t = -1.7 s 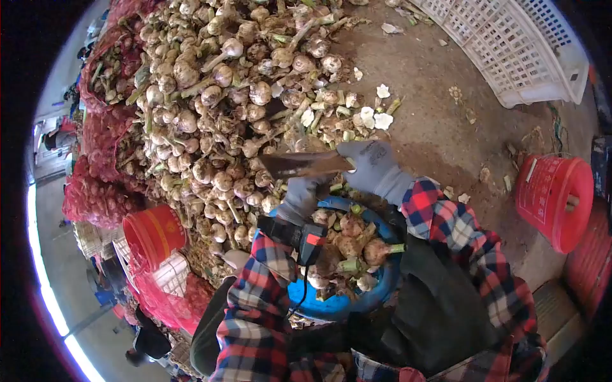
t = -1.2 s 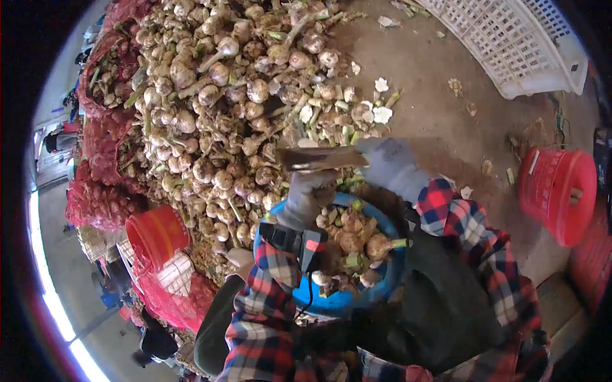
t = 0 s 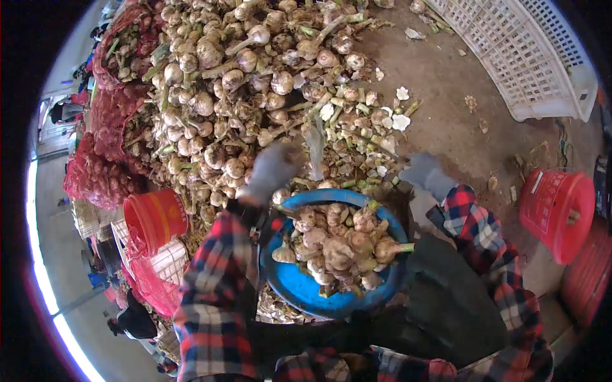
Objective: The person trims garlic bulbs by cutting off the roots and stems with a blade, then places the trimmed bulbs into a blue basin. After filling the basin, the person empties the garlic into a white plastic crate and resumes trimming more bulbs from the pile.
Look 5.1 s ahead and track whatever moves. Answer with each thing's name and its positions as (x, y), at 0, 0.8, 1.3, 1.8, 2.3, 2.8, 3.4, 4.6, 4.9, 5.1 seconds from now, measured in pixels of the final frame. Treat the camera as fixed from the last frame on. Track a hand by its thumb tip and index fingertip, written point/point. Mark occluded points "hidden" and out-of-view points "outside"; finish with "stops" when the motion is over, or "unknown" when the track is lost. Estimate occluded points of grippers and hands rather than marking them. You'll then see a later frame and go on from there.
broad metal knife: (379, 149) (345, 147) (319, 177) (384, 135) (379, 150) (381, 149) (378, 135) (318, 178) (331, 168) (331, 159)
garlic bulb: hidden (327, 186) (316, 153) (325, 178) hidden hidden hidden hidden hidden hidden
garlic bulb: hidden hidden hidden hidden hidden hidden (294, 152) (323, 155) (325, 163) (312, 183)
left hand: (308, 160)/(297, 150) (327, 168)/(334, 172) (331, 177)/(328, 162) (350, 191)/(338, 168) (256, 125)/(240, 132) (242, 123)/(234, 124) (253, 126)/(285, 117) (333, 176)/(331, 162) (337, 179)/(335, 166) (332, 187)/(329, 177)
right hand: (404, 173)/(405, 163) (366, 163)/(364, 149) (364, 179)/(356, 161) (398, 156)/(403, 148) (396, 169)/(401, 157) (401, 170)/(405, 157) (393, 160)/(402, 147) (360, 179)/(356, 163) (369, 175)/(363, 156) (376, 166)/(375, 155)

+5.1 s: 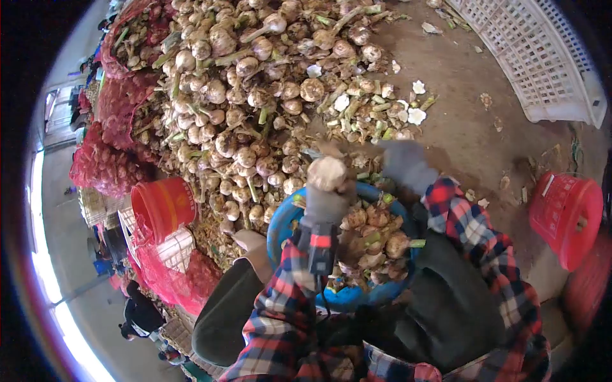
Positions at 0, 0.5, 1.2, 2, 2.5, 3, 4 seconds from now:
broad metal knife: (346, 150) (370, 142) (305, 177) (372, 94) (357, 141) (387, 139) (336, 176)
garlic bulb: hidden hidden (307, 157) (370, 160) (337, 185) hidden hidden
left hand: (348, 179)/(345, 168) (256, 167)/(234, 155) (314, 185)/(291, 148) (364, 170)/(352, 139) (348, 177)/(349, 169) (290, 136)/(292, 119) (313, 144)/(328, 138)
right hand: (391, 160)/(391, 148) (386, 162)/(392, 146) (336, 185)/(342, 160) (373, 133)/(368, 134) (385, 151)/(382, 140) (405, 163)/(408, 148) (373, 177)/(373, 162)

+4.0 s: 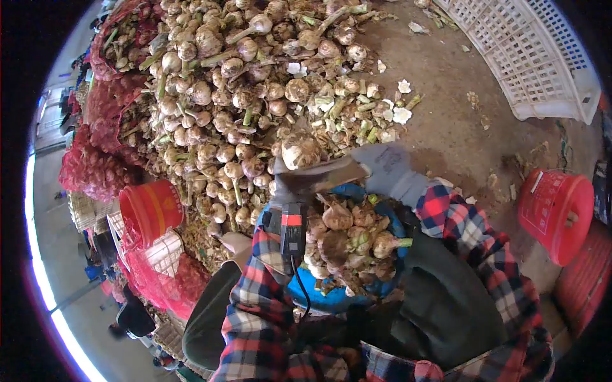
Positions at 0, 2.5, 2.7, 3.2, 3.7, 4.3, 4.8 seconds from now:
broad metal knife: (319, 177) (293, 178) (327, 138) (353, 110) (314, 109) (350, 134) (278, 175)
garlic bulb: hidden (305, 155) (305, 165) (305, 158) (328, 164) (283, 234) (283, 234)
large garlic bulb: hidden hidden hidden hidden hidden (251, 165) (275, 152)
left hand: (296, 145)/(311, 138) (310, 189)/(314, 179) (320, 181)/(317, 172) (324, 177)/(316, 159) (332, 172)/(319, 150) (260, 174)/(242, 170) (287, 178)/(287, 162)
right hand: (357, 177)/(357, 161) (340, 178)/(336, 165) (365, 155)/(367, 143) (362, 146)/(371, 137) (337, 148)/(333, 132) (371, 163)/(379, 149) (316, 175)/(312, 153)

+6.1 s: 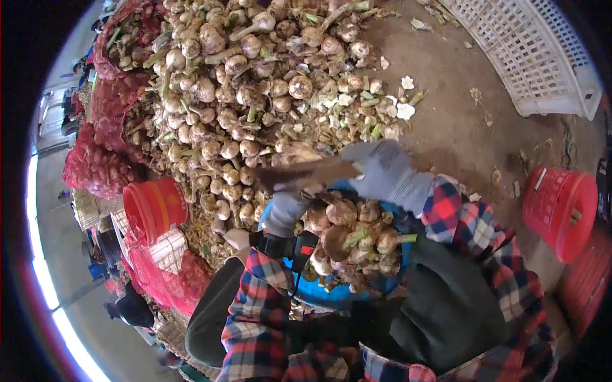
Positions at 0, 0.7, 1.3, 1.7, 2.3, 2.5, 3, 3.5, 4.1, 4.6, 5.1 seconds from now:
broad metal knife: (308, 174) (318, 158) (329, 92) (376, 133) (366, 140) (341, 144) (368, 133) (297, 167) (322, 150) (383, 126) (356, 125)
large garlic bulb: (302, 160) (307, 166) (335, 157) (312, 261) hidden hidden hidden hidden hidden hidden hidden
garlic bulb: hidden hidden hidden hidden (258, 173) (274, 173) (290, 155) (295, 153) (303, 151) hidden hidden
left hand: (320, 180)/(316, 167) (319, 184)/(315, 165) (346, 159)/(338, 138) (304, 230)/(317, 217) (260, 172)/(266, 173) (270, 162)/(279, 157) (278, 150)/(291, 146) (319, 174)/(314, 159) (315, 170)/(314, 162) (258, 90)/(235, 103) (297, 139)/(301, 128)
right hand: (348, 179)/(348, 158) (350, 168)/(351, 146) (340, 135)/(340, 128) (394, 150)/(398, 141) (385, 162)/(390, 148) (365, 155)/(371, 141) (387, 151)/(390, 141) (339, 168)/(334, 147) (359, 151)/(354, 135) (405, 147)/(411, 138) (382, 147)/(388, 135)

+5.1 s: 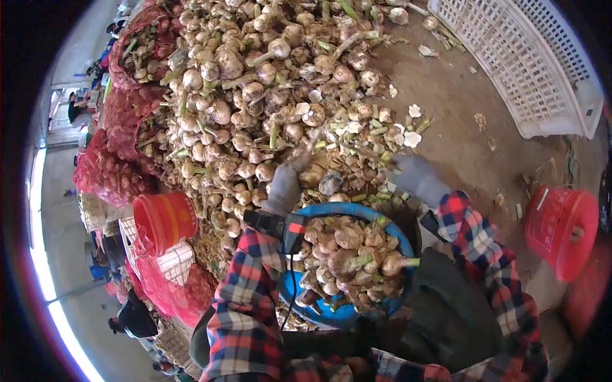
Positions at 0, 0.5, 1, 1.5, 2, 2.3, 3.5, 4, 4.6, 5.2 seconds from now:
broad metal knife: (365, 155) (384, 155) (329, 188) (400, 151) (386, 139) (346, 123) (406, 126) (354, 123) (388, 150) (364, 149)
garlic bulb: (311, 175) (324, 178) (330, 171) (337, 249) hidden hidden hidden hidden hidden hidden
garlic bulb with green stem: hidden hidden hidden hidden (298, 130) (331, 131) (311, 184) (361, 177) hidden hidden
garlic bulb with green stem: hidden hidden hidden hidden hidden hidden (300, 101) (300, 101) (320, 143) (343, 197)
left hand: (309, 168)/(313, 156) (336, 179)/(334, 165) (342, 191)/(337, 178) (326, 211)/(319, 198) (284, 150)/(289, 153) (320, 174)/(319, 165) (331, 192)/(322, 163) (360, 173)/(362, 162) (307, 113)/(314, 96) (347, 173)/(347, 170)
right hand: (388, 176)/(395, 163) (406, 175)/(410, 166) (367, 192)/(364, 178) (411, 171)/(416, 161) (401, 169)/(407, 163) (369, 162)/(376, 158) (396, 163)/(405, 163) (378, 162)/(375, 146) (407, 175)/(411, 168) (392, 170)/(394, 157)

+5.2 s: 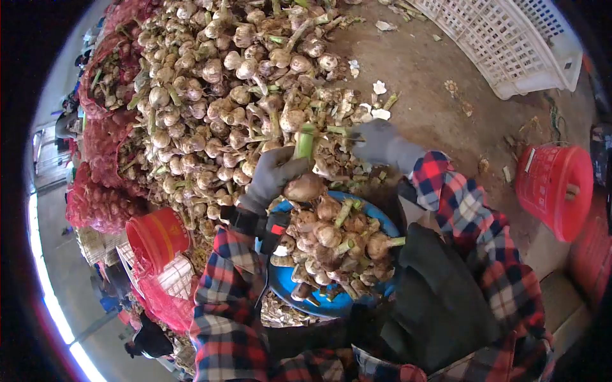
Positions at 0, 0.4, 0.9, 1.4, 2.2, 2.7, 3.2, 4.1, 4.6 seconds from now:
broad metal knife: (327, 135) (338, 117) (296, 161) (328, 150) (365, 139) (297, 141) (290, 181) (359, 141) (311, 143)
garlic bulb with green stem: (304, 187) (328, 136) (302, 142) (308, 178) (363, 286) stops
garlic bulb: hidden hidden hidden hidden (274, 160) (301, 188) (290, 157) hidden hidden
garlic bulb with long stem: hidden hidden hidden hidden (296, 154) hidden hidden (297, 156) (280, 182)
left hand: (307, 162)/(309, 159) (312, 164)/(301, 148) (320, 175)/(319, 164) (326, 185)/(326, 169) (277, 166)/(269, 152) (298, 168)/(306, 169) (281, 163)/(290, 150) (298, 154)/(282, 156) (280, 168)/(287, 165)
right hand: (359, 152)/(361, 137) (363, 173)/(362, 166) (335, 169)/(335, 150) (375, 149)/(377, 139) (385, 164)/(389, 147) (335, 158)/(337, 143) (336, 178)/(331, 163) (380, 163)/(382, 148) (348, 163)/(349, 150)

